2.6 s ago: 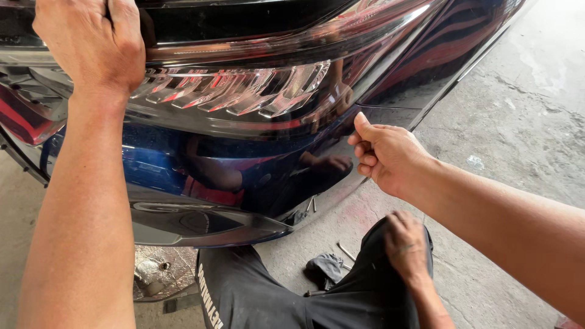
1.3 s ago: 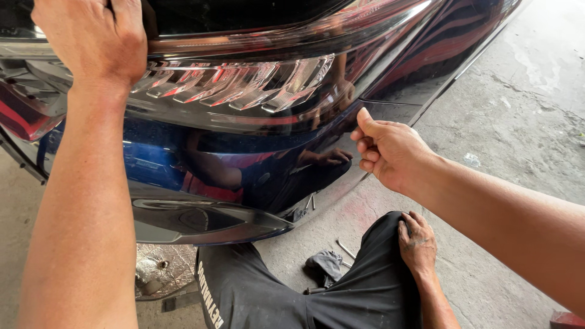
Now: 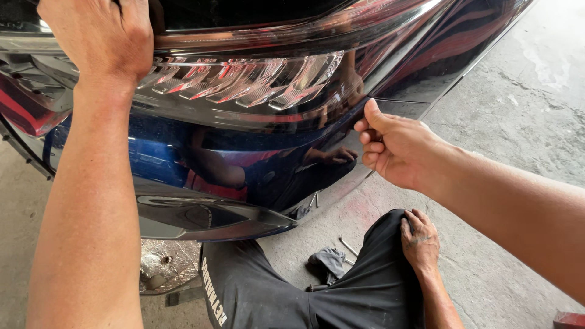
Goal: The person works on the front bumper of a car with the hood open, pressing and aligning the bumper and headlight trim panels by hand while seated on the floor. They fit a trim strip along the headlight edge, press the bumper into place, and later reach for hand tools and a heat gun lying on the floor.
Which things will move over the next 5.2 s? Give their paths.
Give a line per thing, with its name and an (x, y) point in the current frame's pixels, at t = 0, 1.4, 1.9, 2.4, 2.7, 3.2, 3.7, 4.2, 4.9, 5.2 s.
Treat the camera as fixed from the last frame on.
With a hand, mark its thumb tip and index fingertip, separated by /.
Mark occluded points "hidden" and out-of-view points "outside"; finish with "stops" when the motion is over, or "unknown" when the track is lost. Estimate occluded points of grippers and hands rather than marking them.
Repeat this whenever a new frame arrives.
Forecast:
left hand: outside/(126, 8) outside unknown
right hand: (370, 99)/(363, 128) (350, 141)/(373, 106) (391, 201)/(397, 184) (398, 218)/(399, 206) (398, 218)/(399, 206) (396, 217)/(398, 205) (396, 218)/(398, 205) (397, 217)/(398, 204) (363, 170)/(375, 138) (359, 161)/(369, 119)

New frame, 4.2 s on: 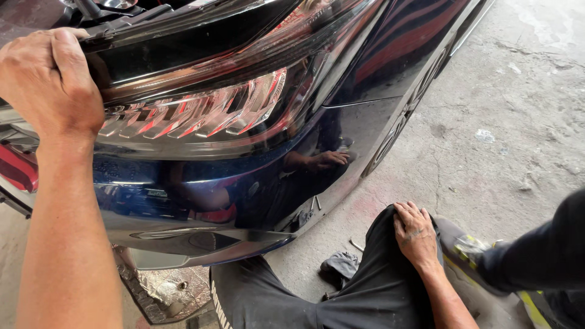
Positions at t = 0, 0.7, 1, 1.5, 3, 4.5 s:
left hand: (59, 55)/(85, 50) (59, 53)/(84, 45) (57, 52)/(84, 44) (57, 50)/(83, 48) (211, 64)/(165, 11) (219, 72)/(181, 12)
right hand: (396, 217)/(396, 204) (337, 178)/(342, 146) (331, 170)/(330, 128) (325, 175)/(325, 127) (324, 175)/(315, 123) (343, 168)/(335, 121)

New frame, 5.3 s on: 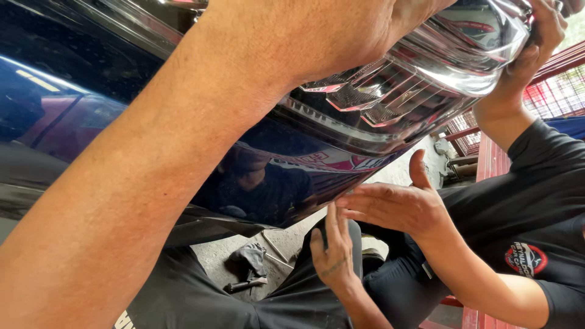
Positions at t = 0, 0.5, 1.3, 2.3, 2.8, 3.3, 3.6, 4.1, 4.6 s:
right hand: (317, 231)/(334, 201) (306, 245)/(313, 215) (291, 246)/(295, 223) (257, 274)/(248, 257) (290, 222)/(285, 205) (281, 210)/(271, 200) (300, 192)/(265, 191) (294, 196)/(248, 199) (301, 195)/(256, 196)

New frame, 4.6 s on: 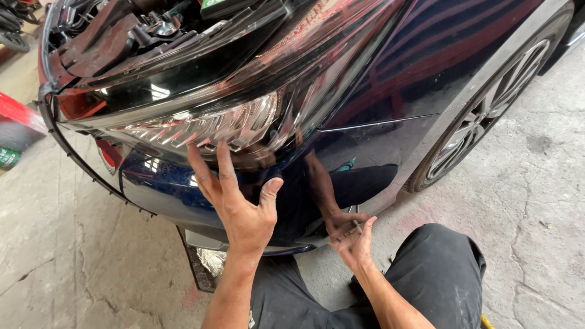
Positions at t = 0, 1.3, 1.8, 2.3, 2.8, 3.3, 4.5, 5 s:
left hand: (284, 177)/(221, 140) (233, 61)/(201, 27) (235, 47)/(214, 23) (235, 46)/(218, 29) (228, 39)/(217, 27) (228, 34)/(217, 26) (160, 184)/(172, 121) (308, 137)/(305, 95)
right hand: (381, 212)/(352, 219) (337, 235)/(336, 210) (324, 210)/(326, 174) (329, 198)/(329, 153) (330, 200)/(321, 155) (328, 241)/(319, 210) (400, 160)/(437, 125) (432, 159)/(459, 126)

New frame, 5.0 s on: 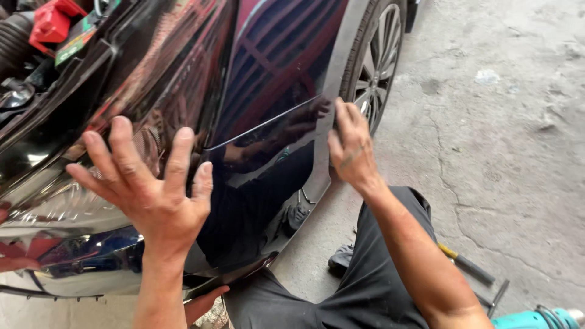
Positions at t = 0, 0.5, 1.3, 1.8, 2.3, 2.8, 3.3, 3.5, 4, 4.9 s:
dark blue front bumper: (212, 236) (212, 236) (212, 236) (212, 236) (212, 236) (212, 236) (212, 236) (212, 236) (203, 227) (209, 229)
left hand: (203, 154)/(180, 117) (209, 159)/(178, 130) (210, 164)/(195, 138) (213, 170)/(185, 141) (208, 178)/(186, 150) (214, 170)/(156, 132) (213, 181)/(158, 151) (210, 198)/(154, 182) (216, 228)/(204, 219) (242, 208)/(229, 211)
right hand: (334, 132)/(343, 96) (331, 132)/(340, 89) (321, 117)/(342, 85) (322, 116)/(341, 88) (313, 124)/(332, 91) (261, 188)/(258, 153) (246, 203)/(227, 166) (248, 210)/(221, 174) (241, 213)/(216, 176) (255, 207)/(233, 180)

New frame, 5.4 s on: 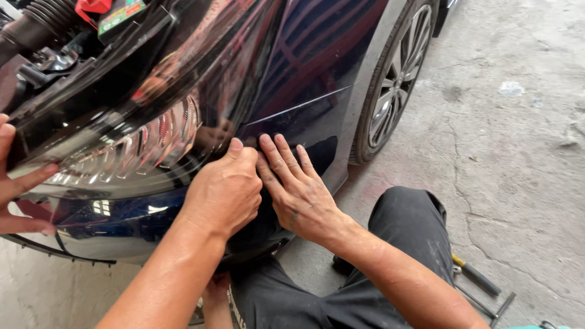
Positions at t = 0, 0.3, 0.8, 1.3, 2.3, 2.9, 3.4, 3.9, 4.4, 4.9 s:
left hand: (258, 187)/(227, 189) (255, 192)/(236, 187) (260, 189)/(246, 181) (251, 188)/(225, 179) (245, 190)/(221, 180) (247, 186)/(221, 185) (248, 181)/(223, 187) (254, 184)/(227, 182) (235, 181)/(220, 196) (241, 173)/(229, 174)
right hand: (277, 191)/(259, 152) (275, 189)/(258, 151) (280, 187)/(255, 152) (285, 181)/(255, 147) (336, 194)/(324, 165) (334, 190)/(341, 159) (338, 190)/(343, 160) (335, 186)/(346, 156) (337, 159)/(342, 148) (336, 159)/(336, 155)

